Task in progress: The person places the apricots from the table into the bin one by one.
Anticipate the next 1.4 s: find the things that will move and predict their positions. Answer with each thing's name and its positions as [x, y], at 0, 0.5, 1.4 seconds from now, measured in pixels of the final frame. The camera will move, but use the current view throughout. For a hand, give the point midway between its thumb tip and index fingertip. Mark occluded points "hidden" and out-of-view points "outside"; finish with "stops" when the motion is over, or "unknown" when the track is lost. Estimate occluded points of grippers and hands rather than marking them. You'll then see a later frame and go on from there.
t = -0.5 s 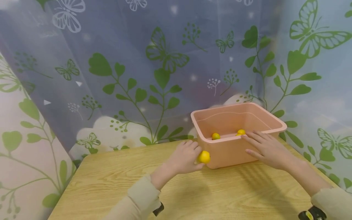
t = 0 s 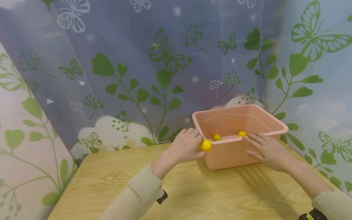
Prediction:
yellow apricot: [205, 145] [205, 136] [215, 131]
left hand: [201, 145] [201, 136] [209, 131]

